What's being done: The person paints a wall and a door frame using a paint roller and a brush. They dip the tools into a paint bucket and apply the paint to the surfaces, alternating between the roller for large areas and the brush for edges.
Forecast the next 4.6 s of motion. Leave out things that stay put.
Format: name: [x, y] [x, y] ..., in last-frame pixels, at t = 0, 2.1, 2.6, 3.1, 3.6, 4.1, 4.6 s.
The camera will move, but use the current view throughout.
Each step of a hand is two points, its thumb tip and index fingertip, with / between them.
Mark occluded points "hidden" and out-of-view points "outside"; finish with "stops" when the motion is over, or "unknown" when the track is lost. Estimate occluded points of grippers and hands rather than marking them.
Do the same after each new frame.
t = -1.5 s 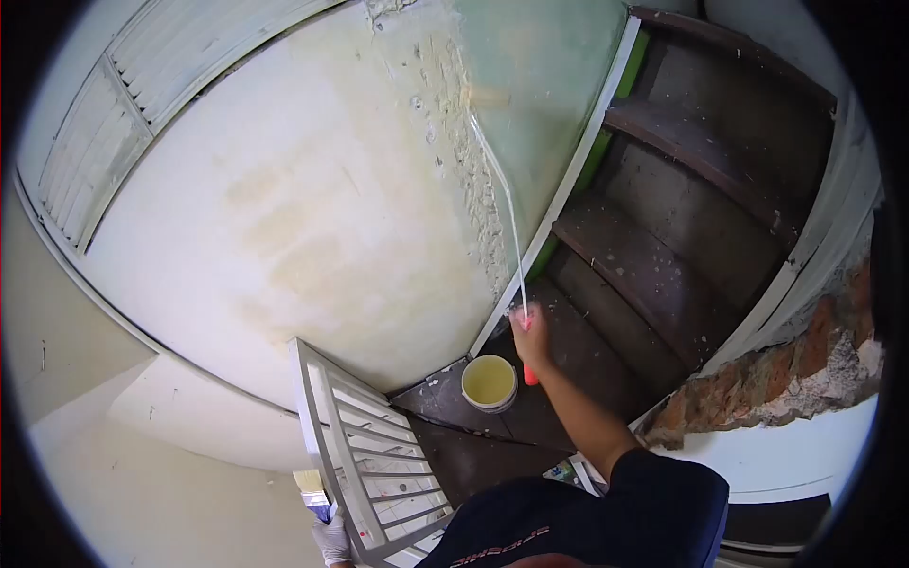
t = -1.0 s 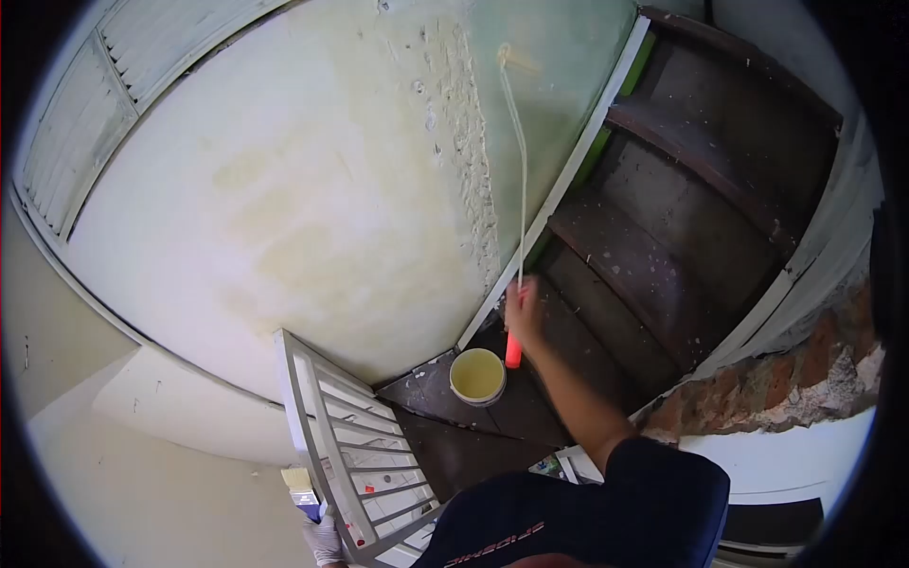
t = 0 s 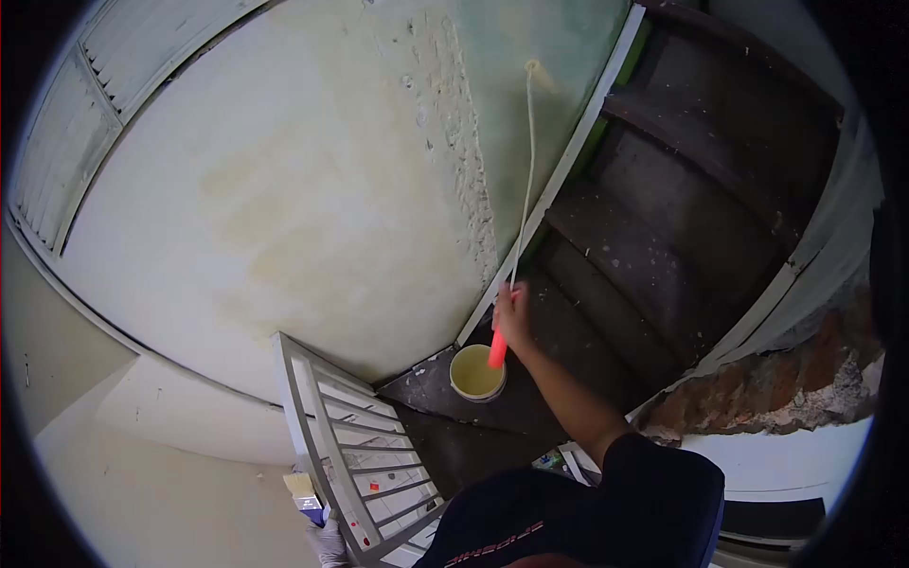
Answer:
long paint roller with orange handle: [525, 210] [604, 82] [599, 86] [580, 123] [510, 261] [545, 220] [536, 309]
right hand: [505, 282]/[508, 290] [588, 117]/[585, 134] [583, 124]/[580, 140] [561, 170]/[560, 187] [493, 328]/[496, 337] [523, 288]/[523, 300] [524, 384]/[527, 393]

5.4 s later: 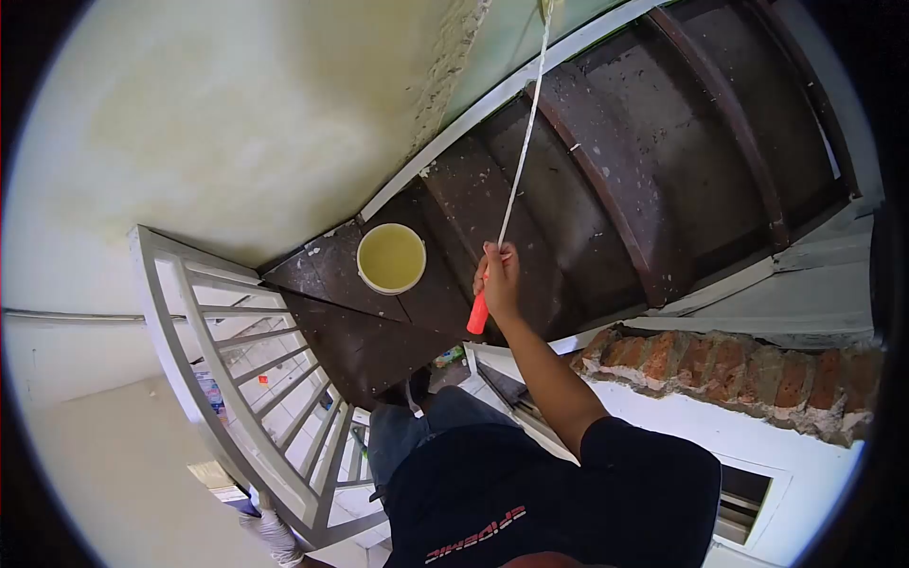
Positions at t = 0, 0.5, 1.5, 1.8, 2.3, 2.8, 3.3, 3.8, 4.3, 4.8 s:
long paint roller with orange handle: [523, 159] [509, 176] [512, 148] [498, 147] [458, 176] [509, 151] [640, 23] [666, 21] outside outside
left hand: [264, 494]/[254, 484] [260, 491]/[242, 481] [270, 495]/[257, 484] [255, 490]/[238, 477] [269, 497]/[253, 487] [268, 498]/[257, 489] [250, 484]/[254, 484] [267, 512]/[230, 500] [251, 489]/[232, 476] [255, 498]/[229, 484]
right hand: [491, 246]/[490, 256] [482, 260]/[479, 270] [472, 252]/[464, 263] [465, 244]/[461, 254] [433, 275]/[430, 285] [471, 241]/[466, 252] [588, 84]/[575, 101] [616, 75]/[605, 92] outside/[627, 18] outside

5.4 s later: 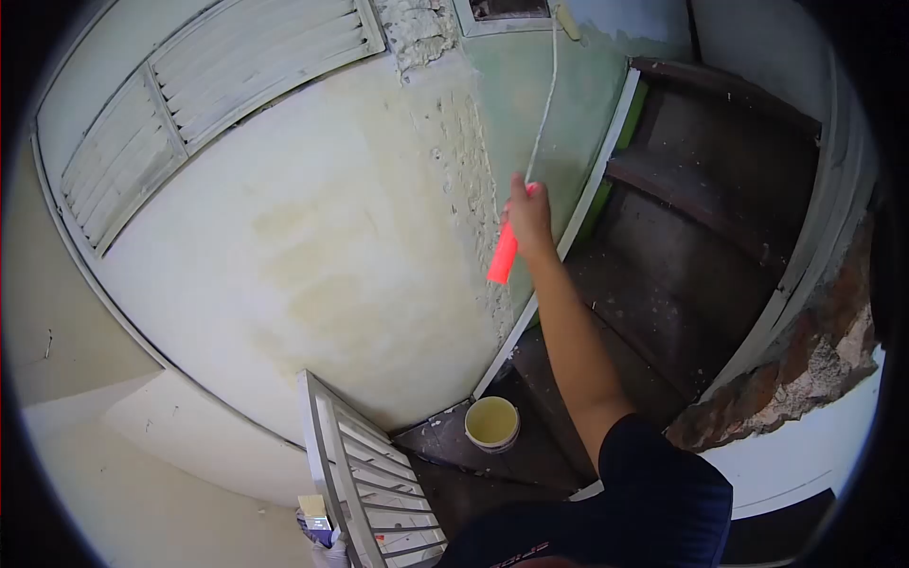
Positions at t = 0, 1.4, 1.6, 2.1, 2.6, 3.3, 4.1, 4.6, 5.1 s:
long paint roller with orange handle: [540, 136] [533, 161] [528, 166] [521, 176] [517, 181] [511, 172] [498, 193] stops
right hand: [512, 176]/[516, 195] [514, 217]/[521, 231] [509, 229]/[519, 242] [503, 239]/[513, 247] [499, 245]/[509, 254] [489, 243]/[500, 251] [482, 263]/[493, 268] [479, 271]/[491, 276] [486, 270]/[501, 271]

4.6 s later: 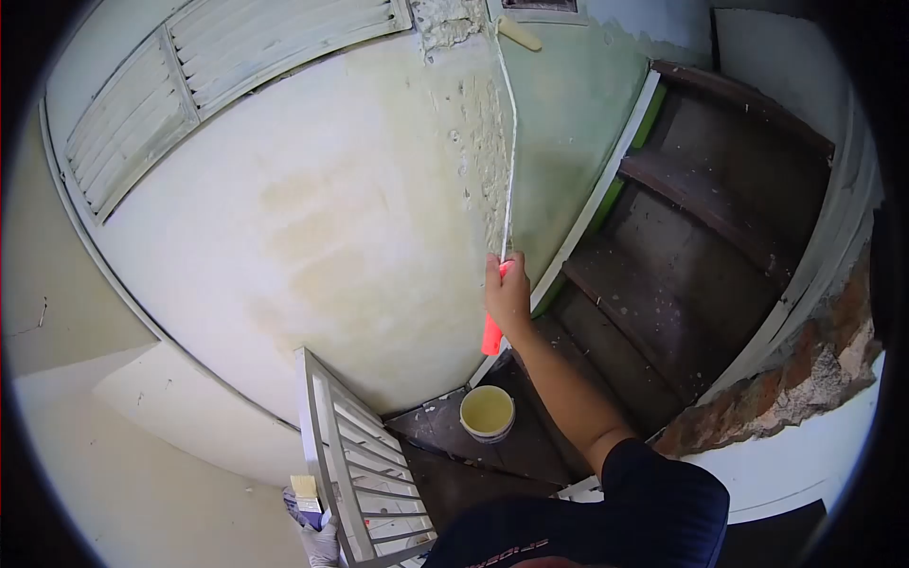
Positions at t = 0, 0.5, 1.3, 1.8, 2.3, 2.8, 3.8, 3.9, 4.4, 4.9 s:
long paint roller with orange handle: [511, 182] [514, 178] [547, 125] [549, 109] [542, 102] [529, 94] [574, 53] [571, 55] [564, 52] [568, 62]
right hand: [491, 255]/[502, 262] [499, 255]/[514, 258] [546, 187]/[563, 191] [549, 165]/[566, 171] [541, 152]/[557, 164] [526, 142]/[542, 151] [569, 94]/[582, 106] [569, 94]/[582, 105] [562, 97]/[575, 110] [565, 109]/[576, 121]

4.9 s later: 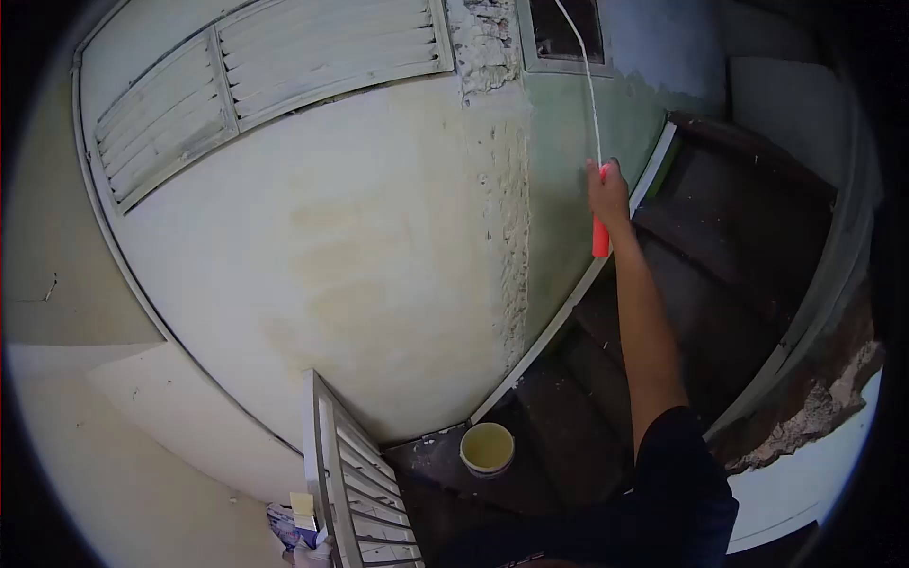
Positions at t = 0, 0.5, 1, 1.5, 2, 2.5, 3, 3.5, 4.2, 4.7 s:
long paint roller with orange handle: [595, 116] [601, 100] [599, 92] [607, 94] [622, 98] [633, 112] [634, 158] [639, 176] [639, 193] [643, 185]
right hand: [590, 162]/[599, 174] [592, 142]/[601, 157] [590, 132]/[598, 147] [598, 136]/[606, 151] [615, 134]/[621, 148] [628, 147]/[634, 164] [627, 208]/[633, 223] [629, 220]/[634, 236] [631, 244]/[636, 258] [636, 236]/[643, 249]

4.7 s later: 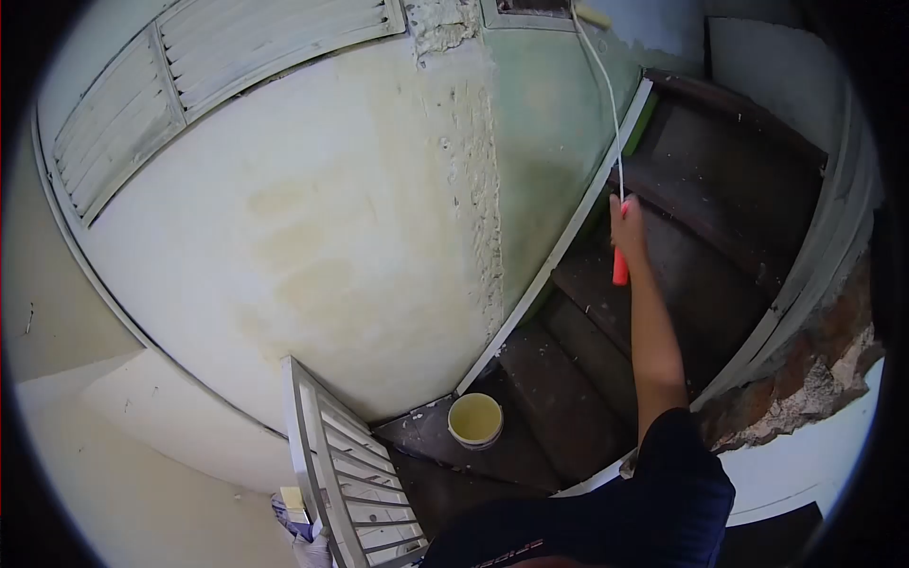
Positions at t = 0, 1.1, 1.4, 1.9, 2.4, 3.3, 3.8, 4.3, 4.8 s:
long paint roller with orange handle: [619, 142] [632, 82] [624, 107] [637, 71] [617, 95] [604, 141] [590, 156] [570, 171] [540, 182]
right hand: [614, 195]/[621, 209] [630, 132]/[637, 147] [622, 155]/[628, 172] [630, 105]/[637, 123] [616, 139]/[624, 155] [598, 195]/[604, 209] [578, 216]/[584, 229] [549, 246]/[556, 254] [523, 263]/[531, 272]

